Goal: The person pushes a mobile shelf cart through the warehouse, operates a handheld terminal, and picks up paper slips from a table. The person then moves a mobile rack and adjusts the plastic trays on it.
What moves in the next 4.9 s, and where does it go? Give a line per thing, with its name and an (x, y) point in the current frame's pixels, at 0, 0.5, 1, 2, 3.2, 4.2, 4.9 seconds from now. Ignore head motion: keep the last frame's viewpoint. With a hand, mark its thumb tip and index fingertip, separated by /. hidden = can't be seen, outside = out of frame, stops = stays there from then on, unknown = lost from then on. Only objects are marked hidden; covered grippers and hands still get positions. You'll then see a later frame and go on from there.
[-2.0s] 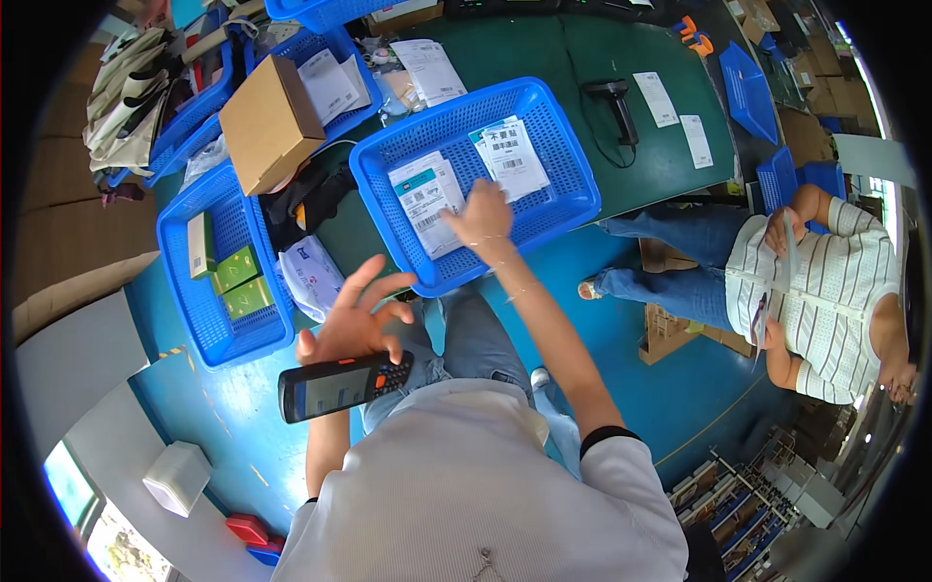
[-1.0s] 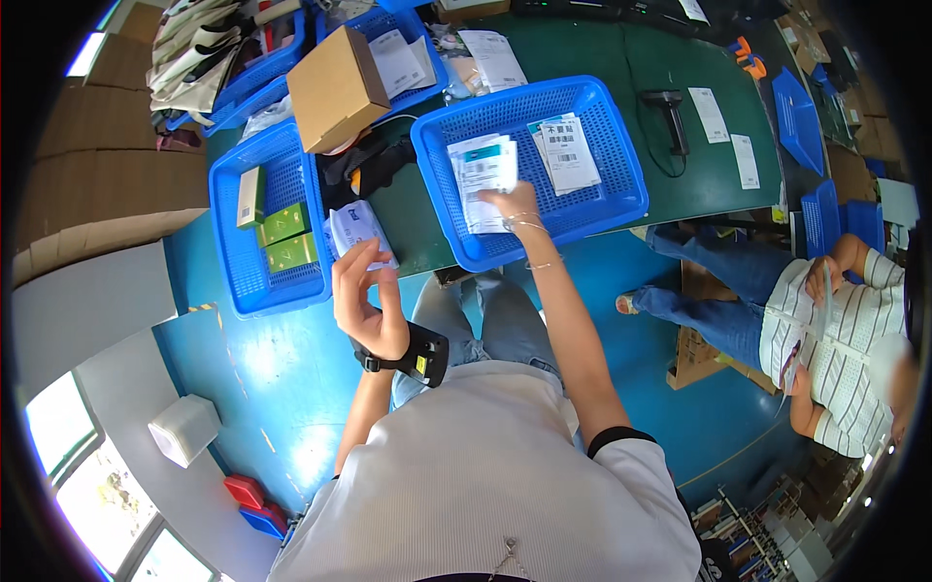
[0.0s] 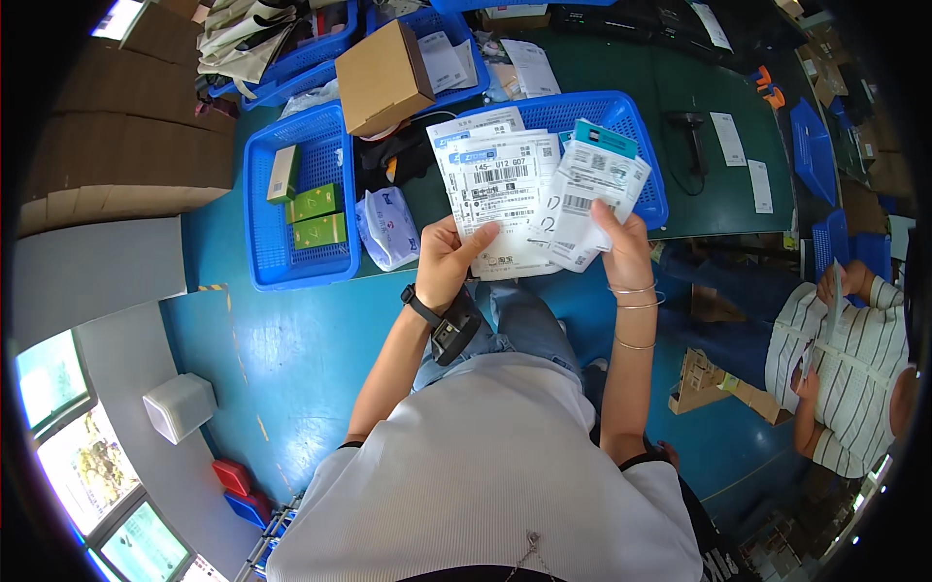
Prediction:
stack of shipping labels with teal header: (524, 201) (540, 207) (529, 184) (519, 124) stops
stack of paper slips with SF Express cover sheet: (601, 154) (601, 154) (601, 154) (590, 157) (594, 162) (578, 92) (578, 92)
stack of paper slips with ZTO Express cover sheet: hidden hidden hidden hidden (531, 199) (572, 335) (530, 577)
left hand: (491, 231)/(497, 221) (508, 234)/(511, 230) (470, 239)/(466, 219) (457, 236)/(451, 211) (498, 252)/(504, 227) (531, 292)/(578, 298) (537, 558)/(556, 567)
right hand: (593, 211)/(587, 192) (570, 227)/(570, 197) (535, 184)/(548, 174) (582, 178)/(596, 176) (610, 169)/(636, 173) (584, 384)/(584, 373) outside

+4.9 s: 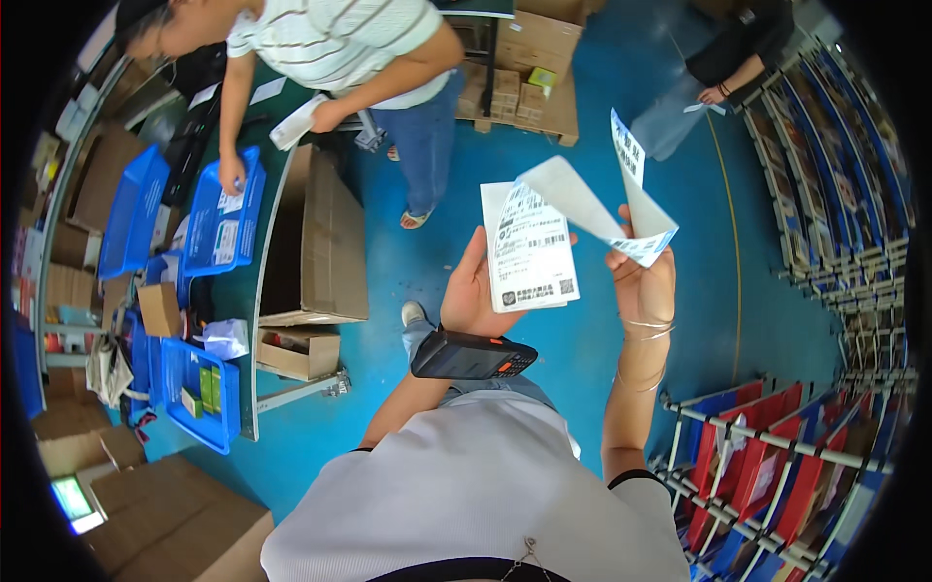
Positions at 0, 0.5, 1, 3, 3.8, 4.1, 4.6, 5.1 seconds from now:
stack of paper slips with ZTO Express cover sheet: (533, 244) (602, 185) (641, 112) (795, 187) (810, 170) (796, 122) (787, 91) (764, 46)
left hand: (481, 232)/(526, 211) (559, 174)/(598, 166) (629, 98)/(651, 109) (795, 178)/(793, 185) (808, 160)/(808, 169) (794, 114)/(795, 123) (785, 83)/(786, 90) (763, 43)/(762, 46)
right hand: (638, 222)/(625, 211) (642, 188)/(651, 176) (663, 159)/(613, 169) unknown

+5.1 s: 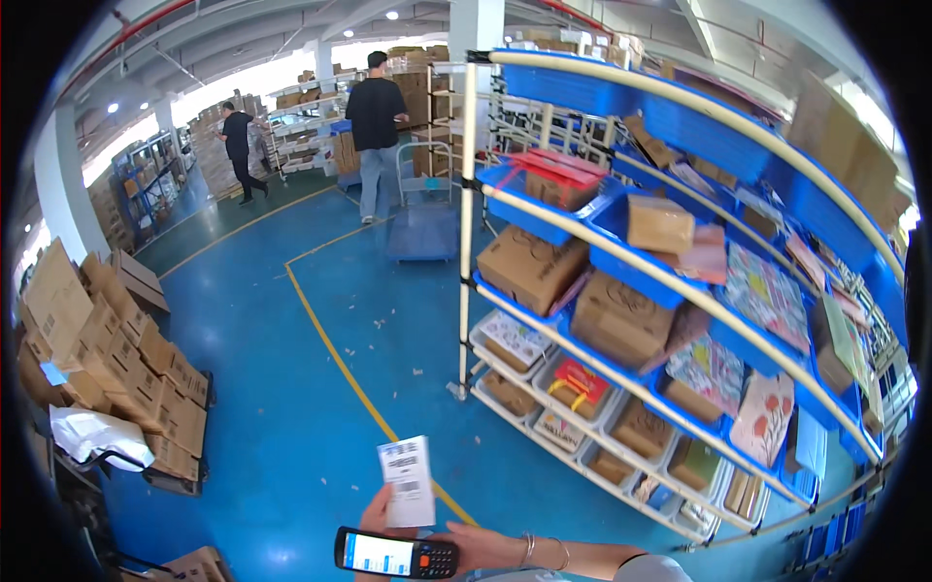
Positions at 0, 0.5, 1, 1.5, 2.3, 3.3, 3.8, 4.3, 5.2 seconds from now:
stack of paper slips with ZTO Express cover sheet: (406, 480) (290, 319) (345, 234) (431, 196) (487, 181) (473, 193) (464, 200) (464, 267) (810, 536)
left hand: (392, 493)/(400, 481) (283, 322)/(286, 327) (337, 238)/(340, 243) (423, 195)/(425, 198) (474, 179)/(476, 182) (498, 181)/(501, 186) (447, 189)/(450, 193) (450, 255)/(457, 259) (808, 522)/(811, 524)
right hand: (440, 522)/(417, 544) (513, 71)/(525, 65) (576, 66)/(615, 76) (608, 81)/(628, 92) (612, 87)/(606, 82) (515, 138)/(534, 125) (501, 191)/(517, 176) (485, 196)/(516, 171) outside

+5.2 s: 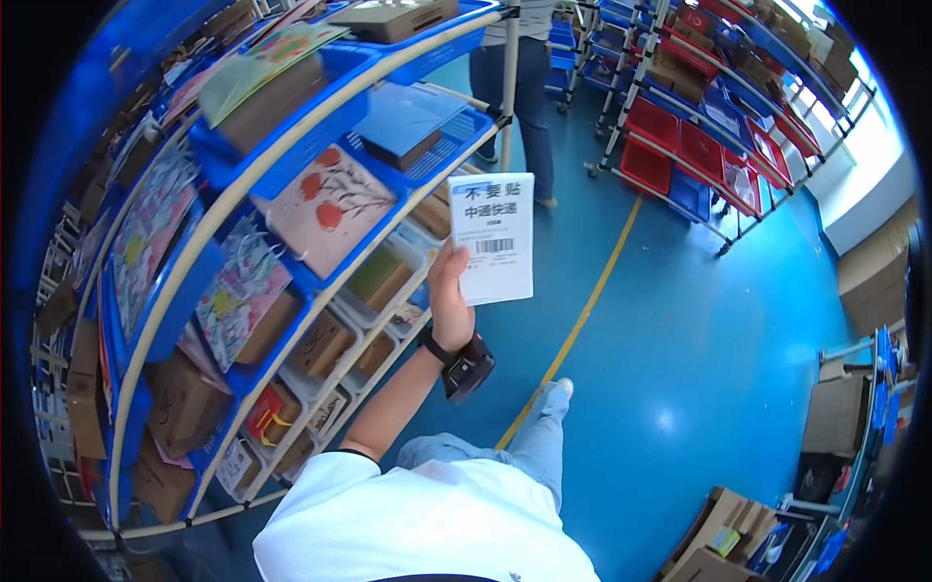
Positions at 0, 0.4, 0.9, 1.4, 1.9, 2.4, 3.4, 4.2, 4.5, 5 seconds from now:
stack of paper slips with ZTO Express cover sheet: (492, 239) (600, 107) (551, 50) (515, 30) (516, 6) outside (531, 7) (579, 46) (616, 60) (707, 117)
white pipe rack cart with mostly empty blue trays: (569, 51) (569, 51) (569, 51) (569, 51) outside outside (529, 56) (539, 48) (551, 61) (607, 95)
left hand: (453, 252)/(467, 233) (580, 108)/(585, 100) (542, 50)/(541, 50) (518, 26)/(508, 31) (517, 3)/(510, 6) outside (530, 4)/(525, 5) (583, 43)/(572, 44) (621, 58)/(610, 57) (718, 121)/(707, 118)
right hand: (570, 525)/(569, 526) (680, 322)/(673, 323) (614, 59)/(610, 63) outside outside outside (564, 52)/(561, 50) (563, 21)/(553, 14) (580, 31)/(568, 23) (638, 66)/(625, 51)

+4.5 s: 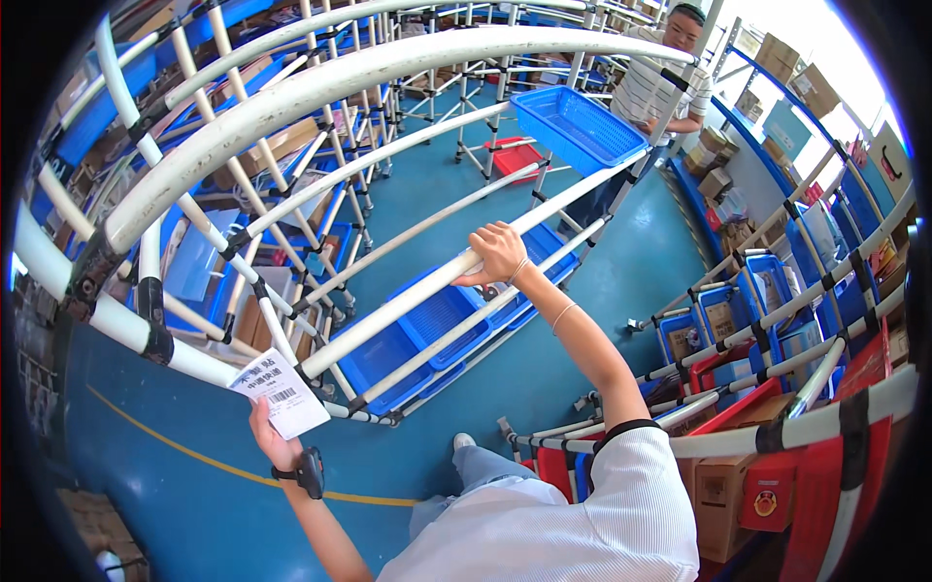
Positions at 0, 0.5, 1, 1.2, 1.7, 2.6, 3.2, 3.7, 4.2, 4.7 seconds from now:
stack of paper slips with ZTO Express cover sheet: (280, 394) (295, 572) outside outside outside outside outside outside outside outside
white pipe rack cart with mostly empty blue trays: (437, 284) (396, 419) outside outside outside outside outside hidden hidden hidden
light blue and cream product box with red and black picture: (494, 290) (494, 290) (494, 290) (494, 290) (494, 290) (494, 290) (494, 290) (494, 290) (494, 290) outside
left hand: (259, 402)/(261, 383) outside/(276, 567) outside outside outside unknown
right hand: (451, 283)/(478, 248) (408, 440)/(431, 398) outside outside outside outside unknown

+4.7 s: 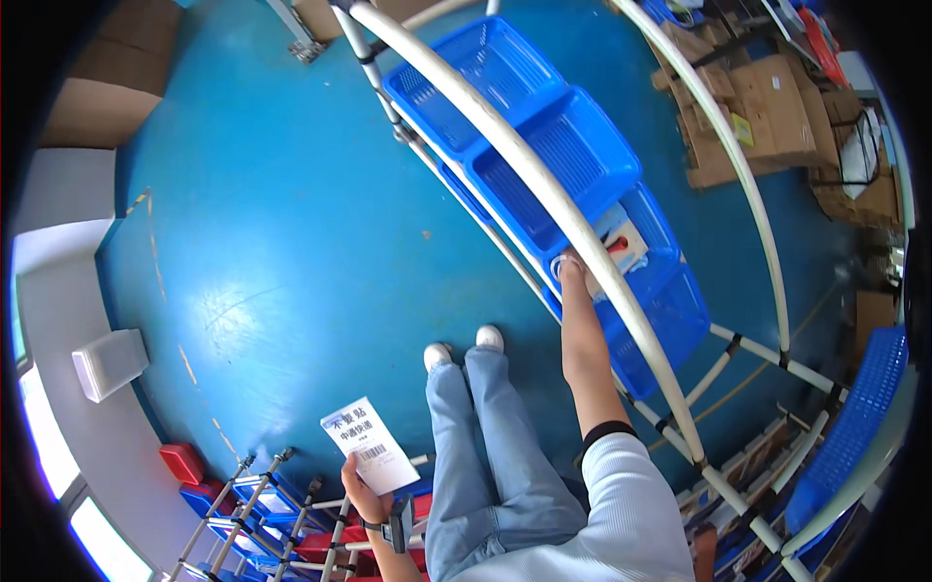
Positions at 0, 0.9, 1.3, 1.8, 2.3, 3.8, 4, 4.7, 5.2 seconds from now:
stack of paper slips with ZTO Express cover sheet: (370, 447) (267, 349) (195, 312) (166, 195) (301, 44) outside hidden (374, 8) (378, 0)
white pipe rack cart with mostly empty blue trays: (612, 233) (612, 233) (612, 233) (612, 233) (612, 233) (551, 383) (566, 393) (560, 380) (593, 390)
light blue and cream product box with red and black picture: (612, 247) (416, 203) outside outside outside stops
left hand: (346, 459)/(358, 443) (255, 376)/(260, 357) (181, 334)/(188, 317) (148, 215)/(161, 201) (272, 47)/(292, 48) outside unknown
right hand: (549, 239)/(554, 237) (419, 247)/(430, 256) (314, 23)/(325, 28) outside unknown

